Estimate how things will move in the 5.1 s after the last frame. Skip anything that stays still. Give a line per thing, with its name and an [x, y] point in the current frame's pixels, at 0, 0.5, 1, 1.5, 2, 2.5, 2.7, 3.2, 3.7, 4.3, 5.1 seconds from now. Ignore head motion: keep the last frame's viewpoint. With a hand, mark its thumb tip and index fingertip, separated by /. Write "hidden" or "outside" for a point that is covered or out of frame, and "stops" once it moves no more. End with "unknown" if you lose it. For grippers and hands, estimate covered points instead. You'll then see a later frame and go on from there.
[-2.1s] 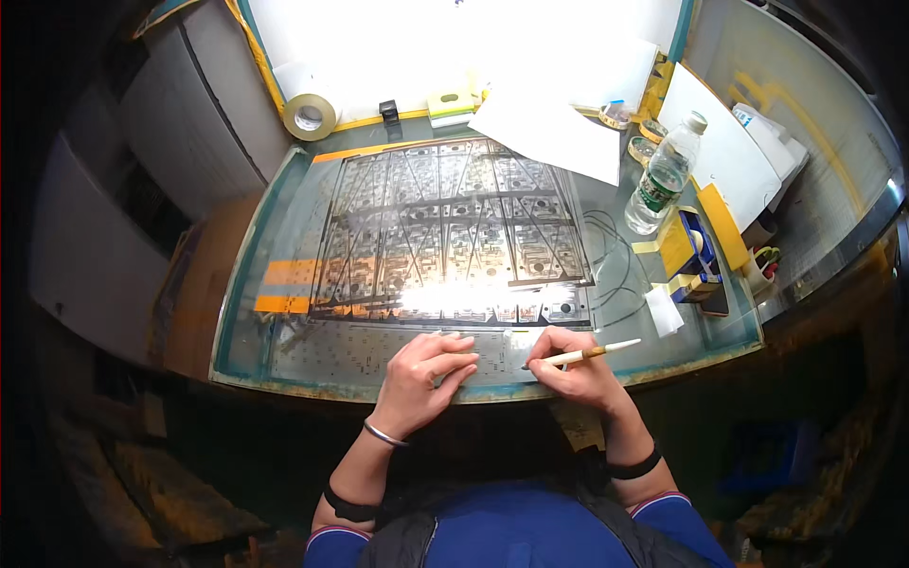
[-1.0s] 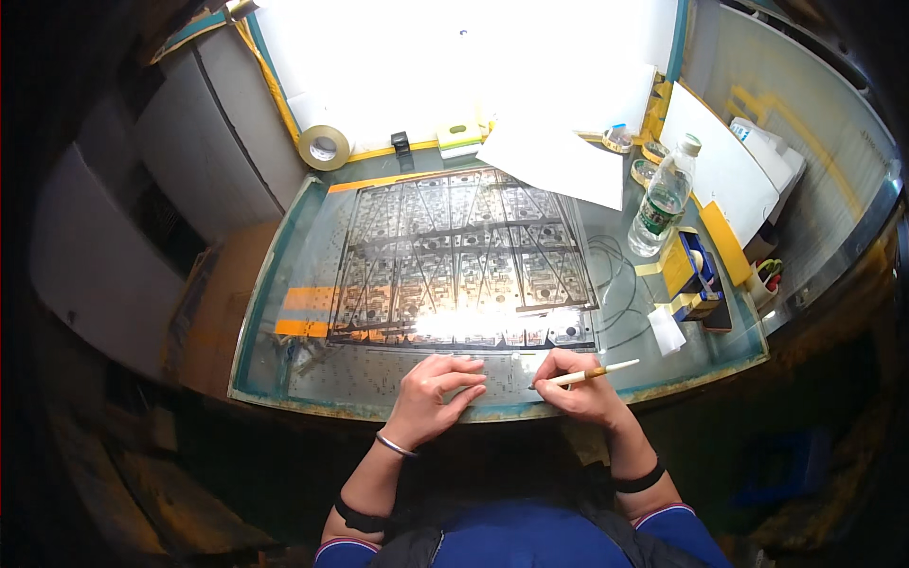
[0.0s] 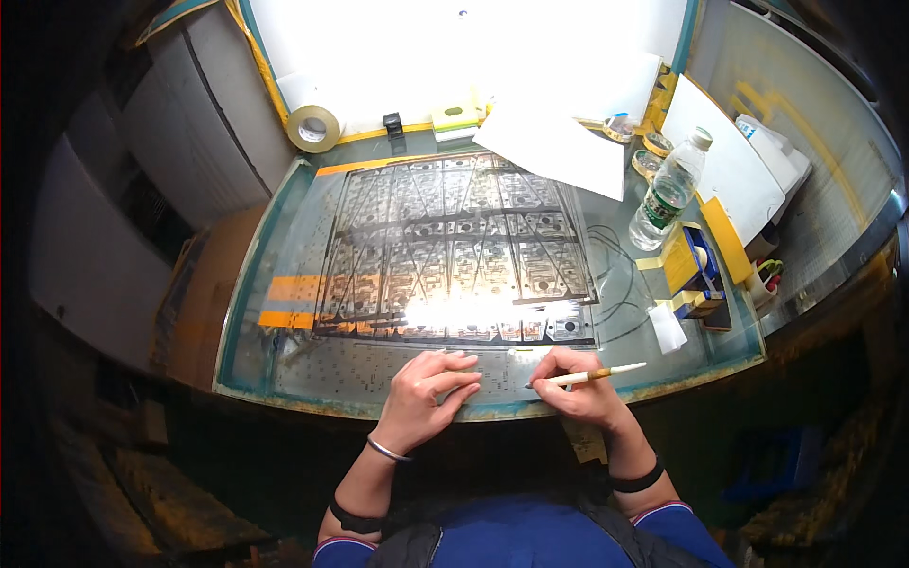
white pen-style craft knife: [588, 375] [575, 379] [584, 370] [584, 371] [589, 365] [574, 377] [599, 362] [577, 386] [578, 389] [567, 407] [591, 373]
right hand: [539, 383]/[540, 382] [528, 377]/[528, 370] [531, 387]/[532, 386] [531, 376]/[533, 372] [541, 362]/[530, 358] [540, 349]/[524, 329] [572, 342]/[537, 329] [529, 396]/[524, 391] [531, 399]/[528, 399] [518, 396]/[505, 380] [553, 349]/[541, 356]

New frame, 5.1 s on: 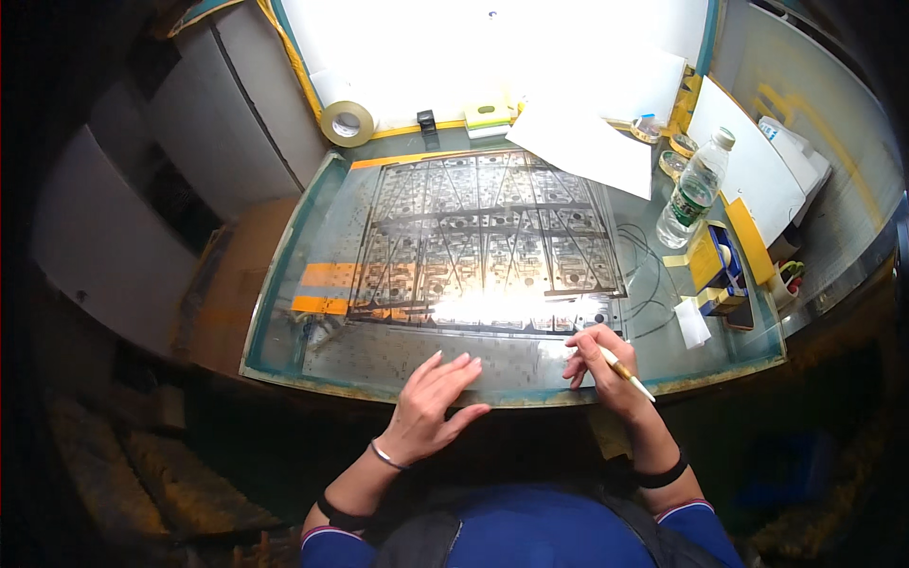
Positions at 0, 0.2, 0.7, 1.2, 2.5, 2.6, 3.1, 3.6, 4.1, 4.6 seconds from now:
white pen-style craft knife: [616, 365] [621, 368] [620, 370] [618, 368] [669, 364] [670, 364] [672, 362] [670, 362] [653, 352] [617, 372]
transparent film sheet with small black marks: [452, 284] [429, 288] [422, 290] [388, 277] [469, 236] [465, 243] [462, 247] [462, 249] [464, 279] [454, 315]
left hand: [485, 399]/[483, 371] [408, 410]/[404, 396] [395, 423]/[418, 440] [304, 377]/[306, 358] [297, 351]/[306, 332] [301, 350]/[310, 332] [299, 353]/[308, 333] [299, 355]/[309, 335] [288, 353]/[295, 337] [485, 423]/[484, 371]
right hand: [581, 339]/[568, 347] [582, 340]/[569, 348] [581, 339]/[568, 347] [579, 340]/[569, 348] [652, 317]/[629, 310] [656, 317]/[631, 311] [656, 317]/[631, 311] [653, 318]/[628, 311] [622, 320]/[621, 311] [579, 336]/[585, 338]

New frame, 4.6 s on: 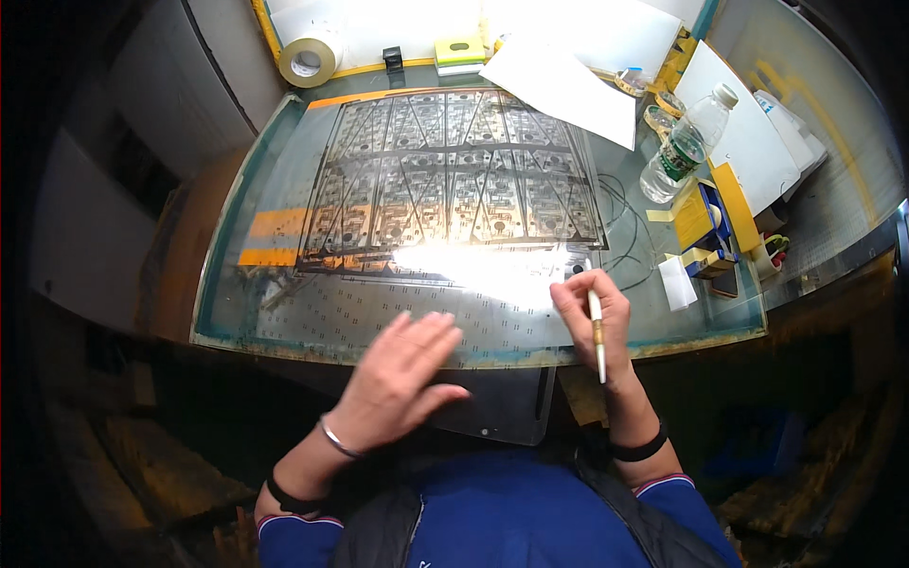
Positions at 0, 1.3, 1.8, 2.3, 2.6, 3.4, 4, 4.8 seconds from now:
white pen-style craft knife: [598, 331] [585, 326] stops
left hand: [452, 386]/[449, 327] [473, 358]/[474, 321] [474, 359]/[475, 321] unknown
right hand: [557, 289]/[563, 291] [527, 320]/[527, 315] stops

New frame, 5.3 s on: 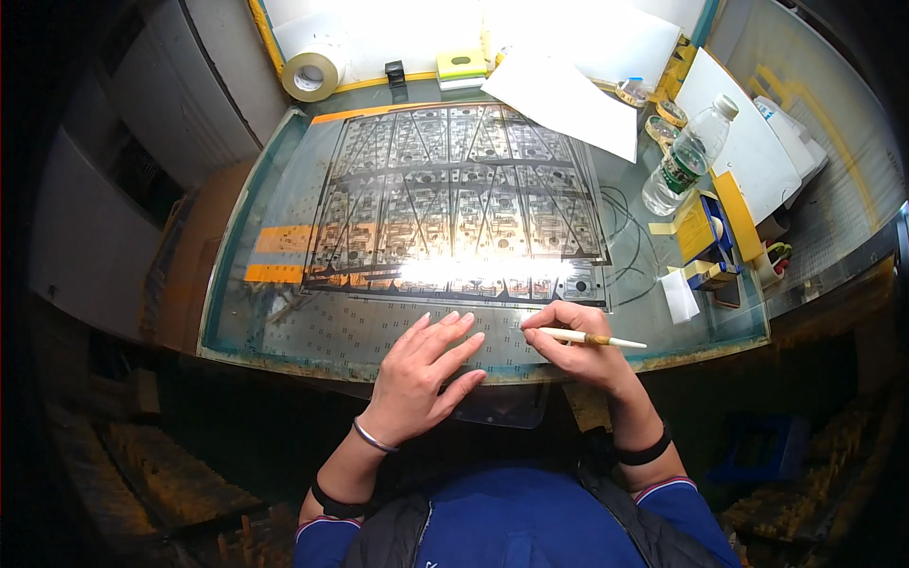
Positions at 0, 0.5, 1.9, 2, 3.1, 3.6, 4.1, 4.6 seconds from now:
white pen-style craft knife: [585, 338] [587, 338] [595, 356] [605, 358] [581, 362] [597, 356] [604, 361] [602, 352]
transparent film sheet with small black marks: [419, 263] [419, 263] [419, 263] [419, 263] [419, 263] [419, 263] [430, 260] [438, 261]
right hand: [529, 336]/[529, 332] [530, 337]/[530, 333] [540, 345]/[536, 351] [543, 354]/[539, 369] [524, 375]/[527, 368] [536, 361]/[540, 360] [543, 354]/[544, 374] [556, 309]/[548, 324]

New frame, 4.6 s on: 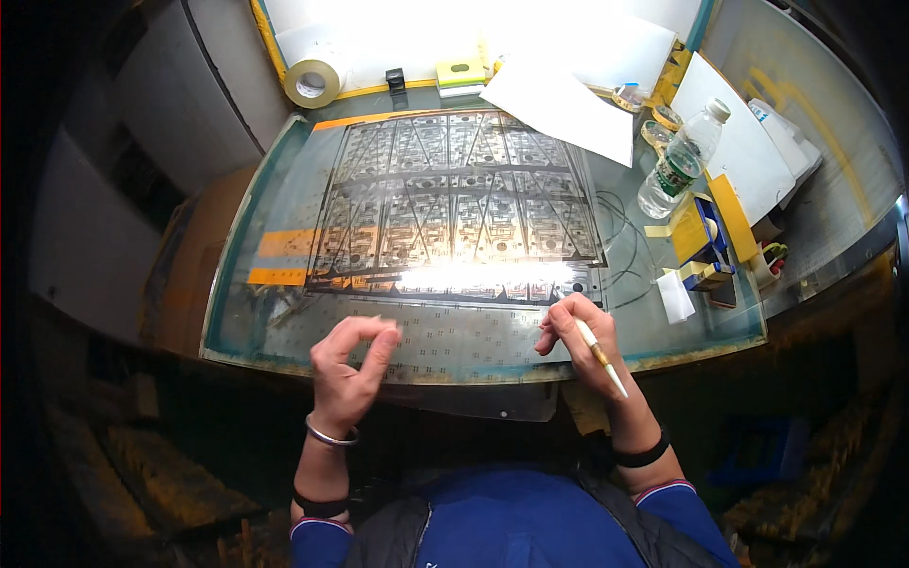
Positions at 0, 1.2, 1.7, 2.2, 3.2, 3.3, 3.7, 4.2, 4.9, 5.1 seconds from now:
white pen-style craft knife: [598, 352] [597, 354] [587, 351] [585, 353] [569, 345] [570, 341] [561, 349] [560, 350] [560, 375] [587, 349]
left hand: [388, 333]/[389, 331] [355, 332]/[340, 300] [484, 477]/[509, 422] [449, 441]/[455, 429] [471, 382]/[460, 331] [473, 382]/[461, 329] [474, 383]/[460, 330] [473, 382]/[459, 329] [468, 385]/[455, 336] [459, 390]/[457, 356]
right hand: [552, 310]/[545, 325] [547, 320]/[540, 333] [537, 322]/[535, 330] [534, 327]/[534, 331] [515, 343]/[507, 335] [513, 346]/[508, 338] [507, 354]/[503, 344] [508, 362]/[504, 354] [501, 354]/[496, 344] [531, 334]/[516, 349]

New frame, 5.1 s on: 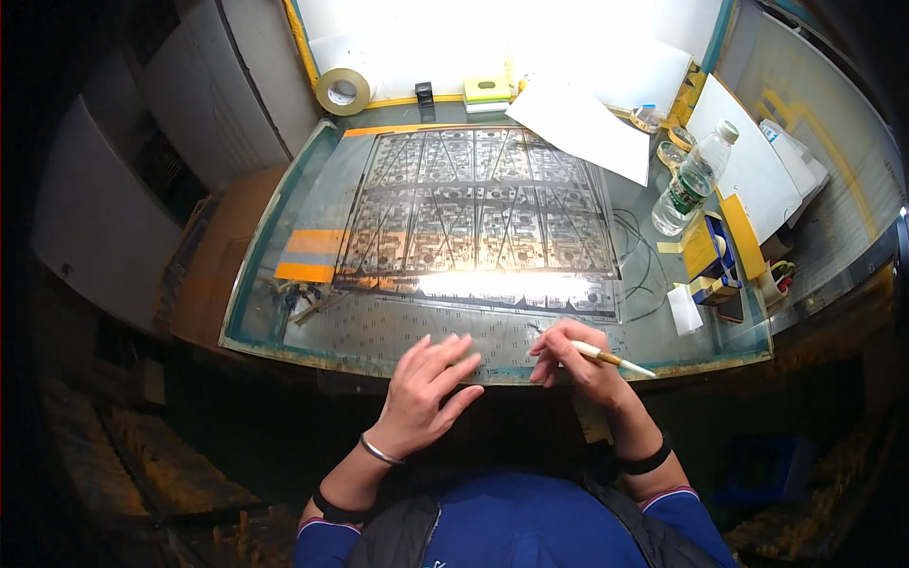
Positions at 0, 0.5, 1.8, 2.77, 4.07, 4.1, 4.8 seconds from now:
white pen-style craft knife: [601, 355] [680, 331] [572, 348] [573, 342] [592, 386] [604, 379] [606, 347]
transparent film sheet with small black marks: [472, 264] [476, 259] [490, 273] [490, 268] [495, 269] stops
left hand: [477, 390]/[477, 356] [396, 372]/[427, 399] [445, 392]/[464, 409] [424, 379]/[442, 399] [426, 377]/[441, 392] [425, 377]/[440, 392] [463, 423]/[475, 438]
right hand: [548, 338]/[534, 353] [660, 285]/[640, 291] [518, 343]/[513, 334] [526, 342]/[522, 337] [535, 379]/[517, 385] [545, 362]/[526, 366] [560, 309]/[539, 308]

